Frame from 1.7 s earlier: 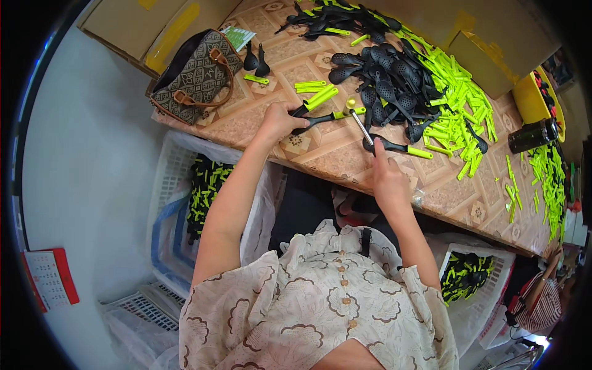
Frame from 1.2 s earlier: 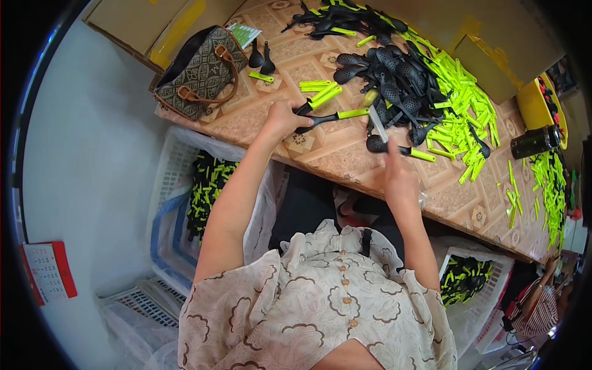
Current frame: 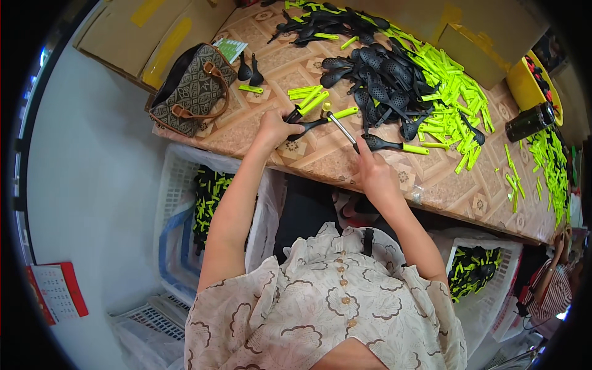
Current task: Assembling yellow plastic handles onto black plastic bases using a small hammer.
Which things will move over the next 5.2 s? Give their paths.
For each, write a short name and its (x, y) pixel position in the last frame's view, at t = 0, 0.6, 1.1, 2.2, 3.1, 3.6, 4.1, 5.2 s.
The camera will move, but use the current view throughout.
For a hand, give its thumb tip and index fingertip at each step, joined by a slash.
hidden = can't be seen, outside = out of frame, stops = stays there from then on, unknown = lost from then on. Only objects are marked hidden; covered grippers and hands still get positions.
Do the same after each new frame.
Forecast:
small hammer: (346, 134) (470, 163) (493, 187) (451, 175) (423, 193) (423, 192) (486, 193) (499, 198)
bunch of yellow-handled black spoons: (303, 111) (317, 115) (337, 109) (378, 137) (368, 147) (367, 134) (352, 143) hidden
yellow-handled black spoon: (395, 145) (395, 145) (395, 145) (367, 167) (386, 169) (381, 164) (367, 168) hidden
black spoon base: (475, 132) (475, 132) (475, 132) (475, 132) (475, 132) (475, 132) (475, 132) (471, 107)
left hand: (301, 131)/(295, 123) (309, 130)/(300, 116) (327, 133)/(327, 116) (370, 159)/(367, 136) (361, 165)/(359, 141) (362, 161)/(353, 131) (346, 170)/(343, 138) (291, 124)/(281, 107)
right hand: (359, 161)/(362, 137) (466, 185)/(475, 172) (465, 180)/(471, 167) (458, 194)/(449, 199) (426, 215)/(432, 205) (422, 216)/(430, 204) (484, 213)/(490, 206) (463, 114)/(467, 110)

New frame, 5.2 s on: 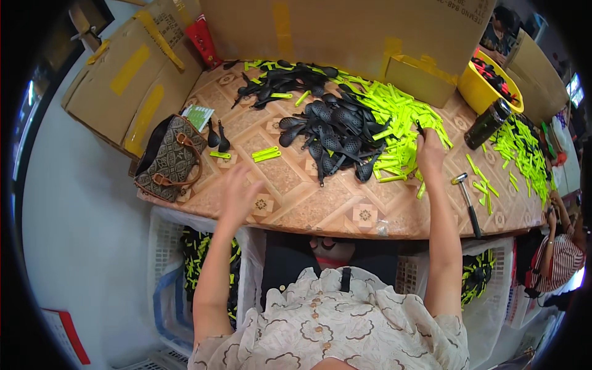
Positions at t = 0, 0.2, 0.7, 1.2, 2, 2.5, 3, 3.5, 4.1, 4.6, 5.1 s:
small hammer: (469, 204) (469, 204) (469, 204) (469, 204) (469, 204) (472, 180) (468, 200) stops
black spoon base: (420, 129) (387, 124) hidden hidden hidden hidden hidden hidden hidden hidden hidden
pile of yellow handle pieces: (396, 125) (396, 125) (401, 135) (398, 139) (398, 137) (398, 137) (388, 128) (390, 135) stops
pile of black spoon bases: (333, 132) (333, 132) (333, 132) (326, 128) (315, 130) (321, 122) (319, 116) (302, 128) stops
yellow plastic handle half: hidden hidden hidden hidden hidden hidden hidden hidden hidden (327, 216) (334, 179)
left hand: (255, 185)/(245, 170) (314, 164)/(303, 144) (331, 208)/(334, 202) (293, 92)/(296, 78) (291, 98)/(291, 83) (325, 215)/(333, 191) (323, 171)/(332, 150) (323, 194)/(331, 168) (302, 186)/(299, 171) (308, 175)/(307, 165) (328, 185)/(323, 179)
right hand: (415, 137)/(418, 133) (370, 140)/(376, 137) (401, 99)/(404, 91) (388, 119)/(390, 110) (441, 155)/(445, 147) (461, 188)/(468, 186) (387, 135)/(402, 136) (374, 158)/(387, 143) (340, 166)/(343, 154) (366, 150)/(365, 143) (378, 198)/(385, 185)

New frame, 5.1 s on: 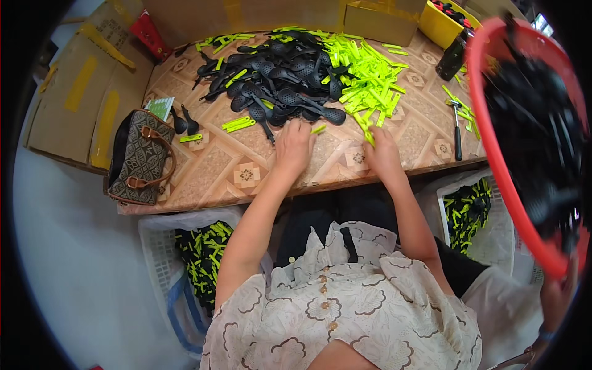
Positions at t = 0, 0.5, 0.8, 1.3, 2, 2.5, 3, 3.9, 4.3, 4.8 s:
black slotted spoon base: hidden hidden hidden hidden (287, 126) (284, 168) (292, 174) (311, 174) (321, 177) (250, 145)
yellow plastic handle half: hidden hidden hidden hidden hidden (403, 92) (408, 105) (395, 115) (404, 94) (411, 82)
left hand: (313, 139)/(306, 134) (312, 118)/(301, 102) (316, 118)/(307, 108) (303, 121)/(293, 114) (283, 129)/(274, 129) (275, 137)/(277, 132) (293, 148)/(292, 133) (312, 149)/(315, 136) (319, 157)/(323, 151) (251, 153)/(245, 146)
right hand: (367, 141)/(370, 128) (355, 137)/(359, 128) (361, 136)/(363, 128) (381, 92)/(384, 79) (384, 90)/(385, 82) (392, 85)/(393, 80) (403, 89)/(396, 90) (389, 99)/(384, 98) (381, 95)/(385, 86) (404, 80)/(408, 81)

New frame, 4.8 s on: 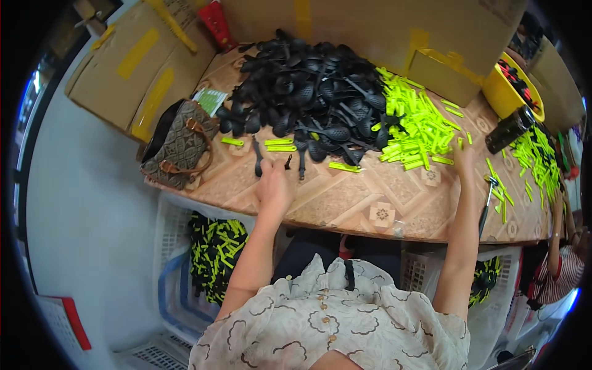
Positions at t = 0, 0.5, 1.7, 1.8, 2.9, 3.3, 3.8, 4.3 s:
black slotted spoon base: (288, 165) (330, 192) (346, 205) (347, 206) (298, 227) (335, 201) (340, 203) (340, 204)
yellow plastic handle half: (461, 143) (396, 171) (382, 186) (383, 186) (332, 178) (352, 196) (355, 199) (361, 196)
yellow plastic handle half: (344, 167) (344, 167) (344, 167) (344, 167) (344, 157) (353, 195) (361, 195) (362, 193)
left hand: (286, 172)/(282, 164) (345, 161)/(345, 151) (369, 201)/(371, 194) (370, 202)/(372, 195) (320, 197)/(321, 187) (346, 203)/(349, 192) (351, 204)/(356, 195) (348, 204)/(350, 194)
right hand: (454, 140)/(458, 141) (406, 158)/(396, 152) (376, 191)/(380, 180) (376, 191)/(381, 180) (356, 158)/(355, 153) (366, 194)/(364, 189) (364, 199)/(363, 194) (366, 196)/(368, 187)

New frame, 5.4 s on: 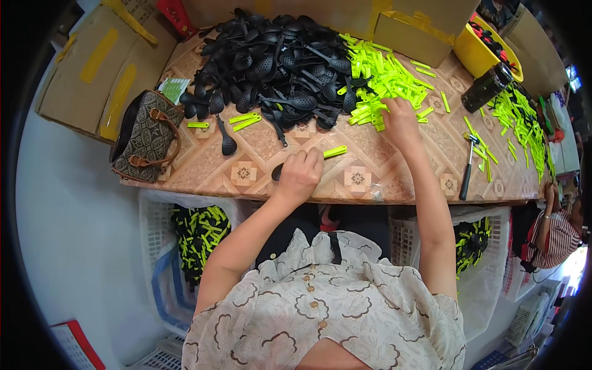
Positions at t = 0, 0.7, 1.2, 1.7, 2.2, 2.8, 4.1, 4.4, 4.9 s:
black slotted spoon base: (280, 172) (296, 168) stops
black slotted spoon base: hidden hidden hidden (330, 74) (342, 131) (337, 148) (327, 177) (326, 180) (315, 194)
yellow plastic handle half: hidden hidden (412, 109) (389, 121) (363, 125) (368, 144) (353, 165) (354, 160) (345, 148)
left hand: (316, 168)/(319, 154) (312, 157)/(312, 145) (341, 84)/(335, 80) (318, 82)/(316, 76) (333, 139)/(333, 126) (338, 152)/(343, 144) (334, 182)/(341, 174) (334, 175)/(339, 166) (332, 170)/(335, 161)
right hand: (385, 111)/(386, 105) (370, 90)/(374, 89) (422, 99)/(410, 103) (397, 121)/(392, 112) (369, 126)/(369, 122) (360, 148)/(361, 142) (386, 126)/(389, 122) (406, 116)/(409, 114) (395, 117)/(393, 112)

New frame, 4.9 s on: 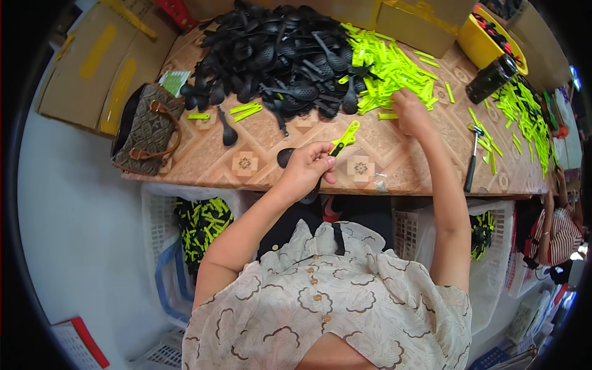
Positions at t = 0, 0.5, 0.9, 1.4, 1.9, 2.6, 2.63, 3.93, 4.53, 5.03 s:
black slotted spoon base: (315, 184) (329, 157) (323, 163) (320, 171) (298, 187) (312, 188) (314, 187) (341, 170) (334, 176) (331, 175)
yellow plastic handle half: (345, 137) (344, 158) (343, 160) (343, 163) (319, 171) (326, 176) (328, 176) (355, 160) (352, 170) (345, 166)
yellow plastic handle half: hidden (342, 152) (343, 157) (345, 160) (487, 143) hidden hidden hidden hidden hidden
yellow plastic handle half: hidden hidden hidden hidden hidden (483, 153) (483, 152) (373, 147) (358, 166) (390, 140)
left hand: (332, 160)/(335, 150) (332, 165)/(334, 153) (333, 167)/(335, 153) (332, 173)/(338, 164) (304, 189)/(307, 179) (312, 191)/(316, 181) (314, 192)/(318, 182) (340, 177)/(342, 171) (340, 183)/(346, 172) (331, 185)/(334, 174)
right hand: (396, 106)/(395, 101) (355, 157)/(353, 150) (348, 163)/(346, 155) (348, 164)/(349, 155) (485, 149)/(488, 142) (481, 161)/(484, 158) (480, 157)/(484, 154) (389, 152)/(383, 136) (358, 165)/(359, 157) (398, 135)/(396, 131)

